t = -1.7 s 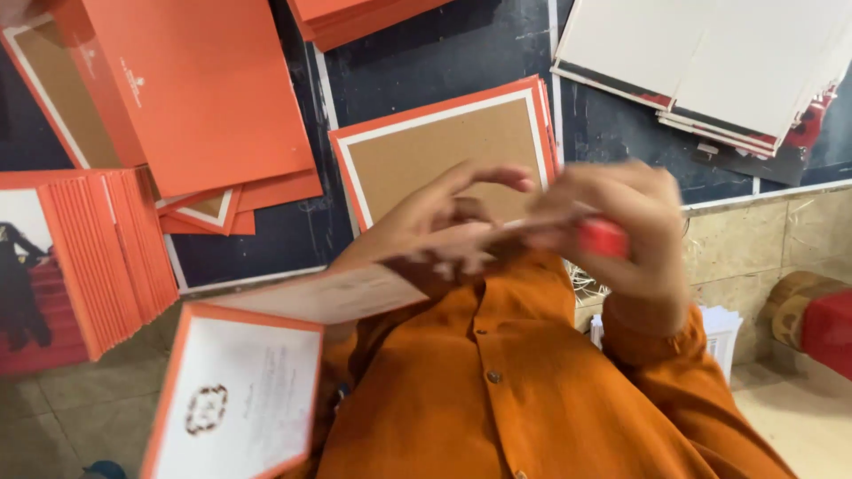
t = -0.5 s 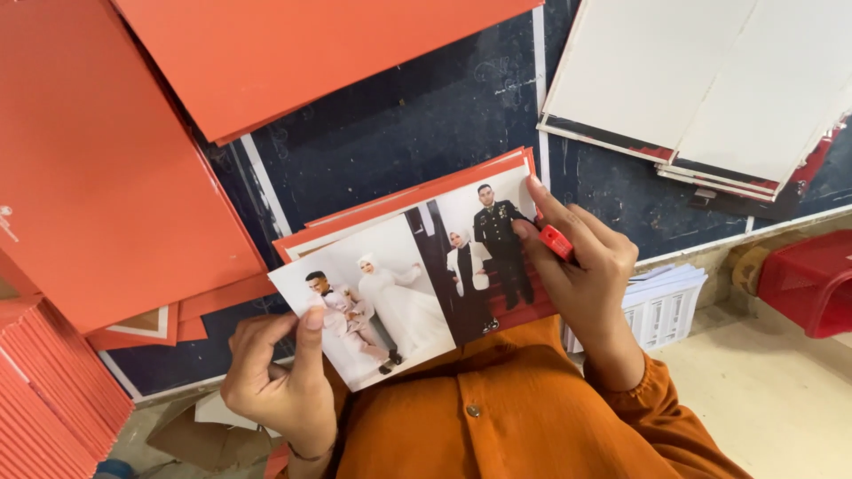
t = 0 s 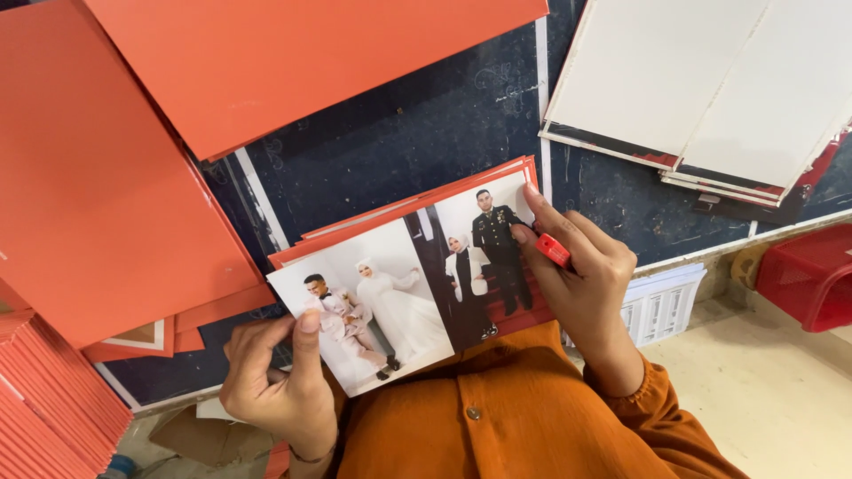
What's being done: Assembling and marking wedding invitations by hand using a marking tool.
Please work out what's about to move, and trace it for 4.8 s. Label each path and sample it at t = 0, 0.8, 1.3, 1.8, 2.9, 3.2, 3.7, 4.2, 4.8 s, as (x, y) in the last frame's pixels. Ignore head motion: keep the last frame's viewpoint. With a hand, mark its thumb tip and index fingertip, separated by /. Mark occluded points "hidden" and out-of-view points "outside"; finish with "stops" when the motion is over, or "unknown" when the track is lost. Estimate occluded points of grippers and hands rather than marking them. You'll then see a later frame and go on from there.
red marking tool: (552, 250) (551, 242) (564, 234) (551, 238) (615, 257) (609, 268) (591, 254) (579, 247) (586, 226)
left hand: (312, 308)/(304, 322) (314, 304)/(304, 316) (308, 298)/(311, 309) (312, 293)/(309, 312) (319, 292)/(311, 315) (320, 291)/(309, 320) (322, 291)/(307, 318) (322, 290)/(307, 319) (325, 307)/(298, 327)
right hand: (521, 226)/(534, 193) (520, 222)/(531, 189) (522, 212)/(534, 186) (519, 217)/(530, 186) (563, 259)/(548, 212) (546, 280)/(549, 274) (540, 276)/(551, 286) (539, 270)/(555, 281) (532, 258)/(593, 256)

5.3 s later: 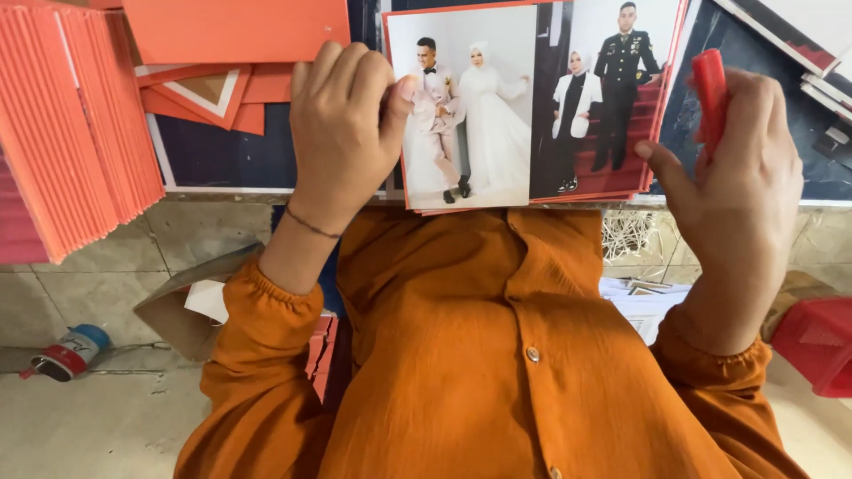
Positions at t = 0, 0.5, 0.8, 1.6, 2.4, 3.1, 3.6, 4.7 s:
red marking tool: (711, 109) (612, 141) (610, 142) (606, 145) (605, 147) (653, 120) hidden (369, 115)
folding wedding invitation with photos: (532, 104) (549, 65) (621, 23) outside outside (600, 5) (591, 52) (515, 102)
left hand: (410, 81)/(377, 103) (416, 68)/(396, 101) (623, 88)/(606, 133) (406, 53)/(392, 96) (404, 54)/(393, 96) (405, 57)/(386, 100) (408, 59)/(378, 101) (433, 195)/(385, 159)
right hand: (635, 139)/(717, 94) (658, 147)/(610, 94) (655, 158)/(645, 130) (628, 144)/(610, 81) (625, 148)/(610, 83) (660, 138)/(621, 93) outside (415, 132)/(367, 101)

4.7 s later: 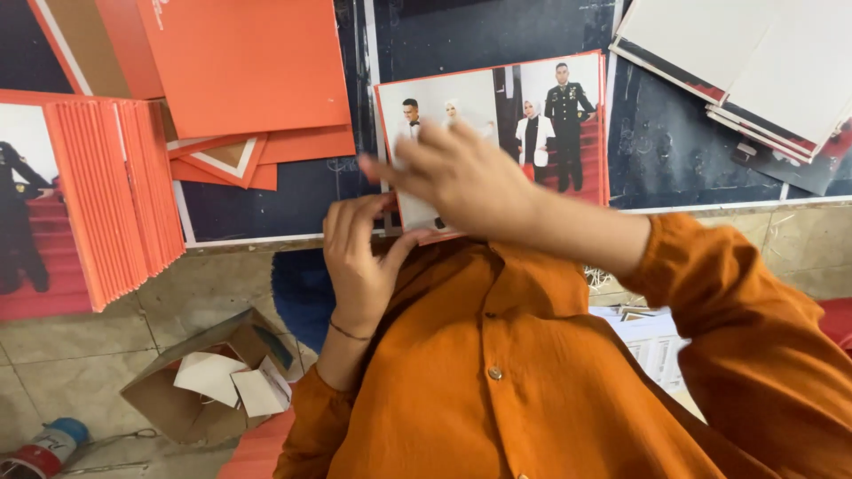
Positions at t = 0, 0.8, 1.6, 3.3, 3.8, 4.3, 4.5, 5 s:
red marking tool: (373, 170) (559, 167) (405, 152) (528, 185) (689, 74) (693, 54) outside (598, 260)
folding wedding invitation with photos: (495, 144) (517, 148) (474, 157) (521, 145) (565, 60) (565, 60) (565, 60) hidden
orange-bordered backing board: hidden hidden hidden hidden (508, 57) (492, 151) (484, 129) (484, 129)
folding wedding invitation with photos: hidden hidden hidden hidden hidden (736, 9) outside (616, 81)
left hand: (432, 230)/(389, 204) (424, 216)/(409, 167) (399, 231)/(371, 205) unknown
right hand: (412, 180)/(371, 159) (507, 217)/(579, 140) (431, 185)/(423, 134) (522, 189)/(519, 167) (669, 76)/(689, 63) (717, 34)/(716, 46) outside (592, 216)/(579, 208)

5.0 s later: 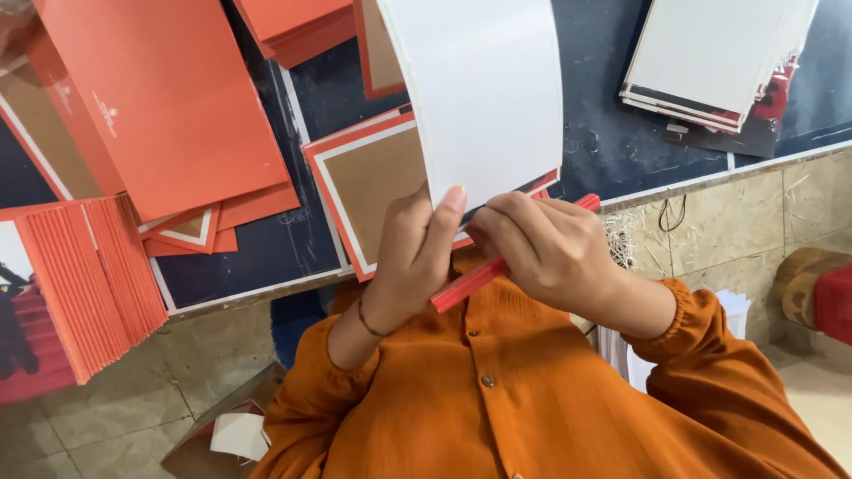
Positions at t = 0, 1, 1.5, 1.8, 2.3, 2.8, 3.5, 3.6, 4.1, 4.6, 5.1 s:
red marking tool: (506, 261) (775, 174) (747, 219) (739, 232) (672, 206) (594, 267) (627, 160) (604, 159) (530, 170) (522, 165) (522, 161)
folding wedding invitation with photos: (479, 100) (421, 195) (265, 202) (253, 219) (352, 279) (363, 335) (436, 181) (434, 172) (416, 187) stops
left hand: (454, 193)/(462, 231) (362, 229)/(341, 248) (219, 228)/(188, 259) (223, 265)/(206, 243) (265, 259)/(296, 219) (457, 210)/(477, 153) (280, 238)/(324, 219) (325, 209)/(330, 243) (337, 219)/(323, 240) (333, 209)/(322, 235) (334, 206)/(325, 230)
right hand: (488, 222)/(482, 216) (730, 150)/(736, 159) unknown

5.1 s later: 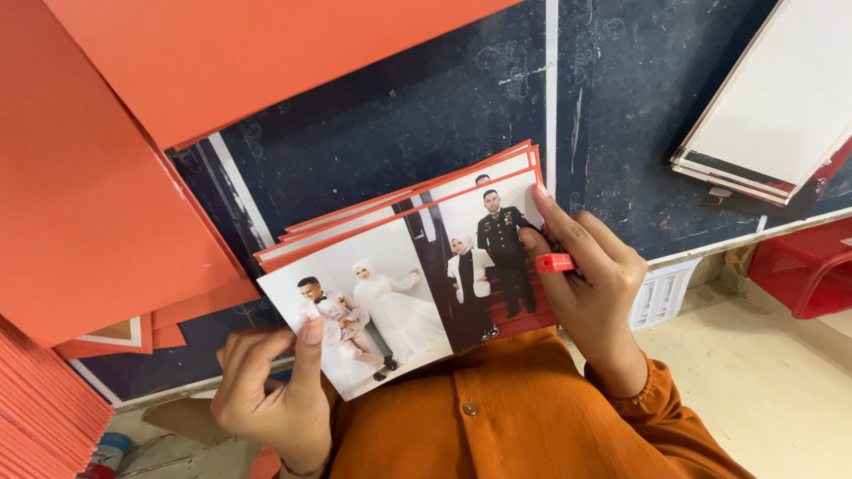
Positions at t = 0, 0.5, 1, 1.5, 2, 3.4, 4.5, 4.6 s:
red marking tool: (555, 263) (567, 249) (566, 243) (531, 236) (631, 252) (572, 255) (449, 229) (407, 273)
folding wedding invitation with photos: (417, 283) (432, 282) (433, 283) (433, 289) (433, 283) (428, 296) (422, 301) (405, 315)
left hand: (315, 317)/(305, 338) (320, 312)/(311, 333) (318, 311)/(313, 340) (327, 308)/(315, 347) (323, 295)/(307, 319) (326, 334)/(284, 338) (326, 357)/(301, 344) (354, 386)/(305, 360)
right hand: (530, 229)/(543, 192) (535, 218)/(548, 185) (533, 217)/(546, 184) (545, 229)/(529, 181) (563, 261)/(558, 236) (537, 274)/(569, 225) (495, 245)/(449, 227) (454, 263)/(404, 258)

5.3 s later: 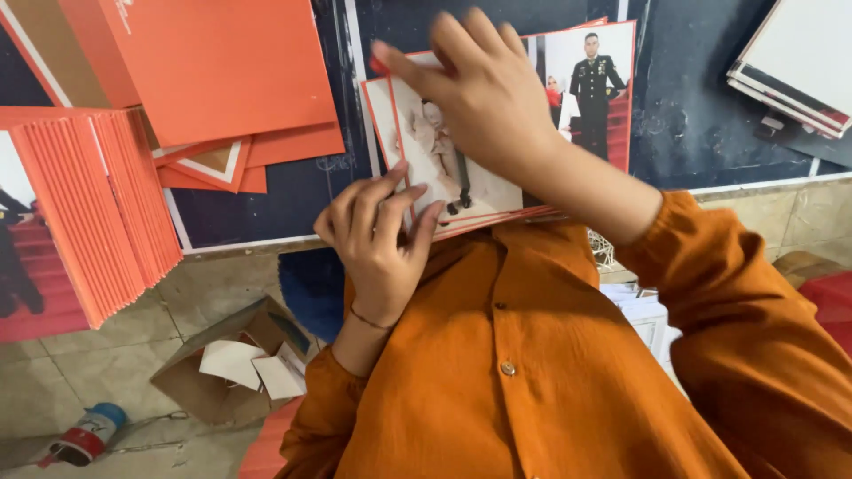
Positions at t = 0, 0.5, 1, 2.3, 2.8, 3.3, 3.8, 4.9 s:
red marking tool: (383, 64) (466, 285) (536, 140) (404, 114) (415, 205) outside (531, 202) hidden
folding wedding invitation with photos: (513, 122) (528, 133) (533, 135) (508, 136) (513, 135) (540, 140) (519, 167) (561, 234)
left hand: (441, 200)/(420, 191) (489, 220)/(442, 124) (407, 232)/(393, 237) (406, 213)/(380, 204) (406, 209)/(365, 190) (447, 239)/(404, 183) outside (583, 160)/(592, 108)
right hand: (437, 75)/(386, 59) (492, 279)/(467, 268) (503, 188)/(569, 117) (444, 146)/(420, 102) (459, 222)/(455, 209) (810, 186)/(807, 138) (543, 207)/(539, 172) outside

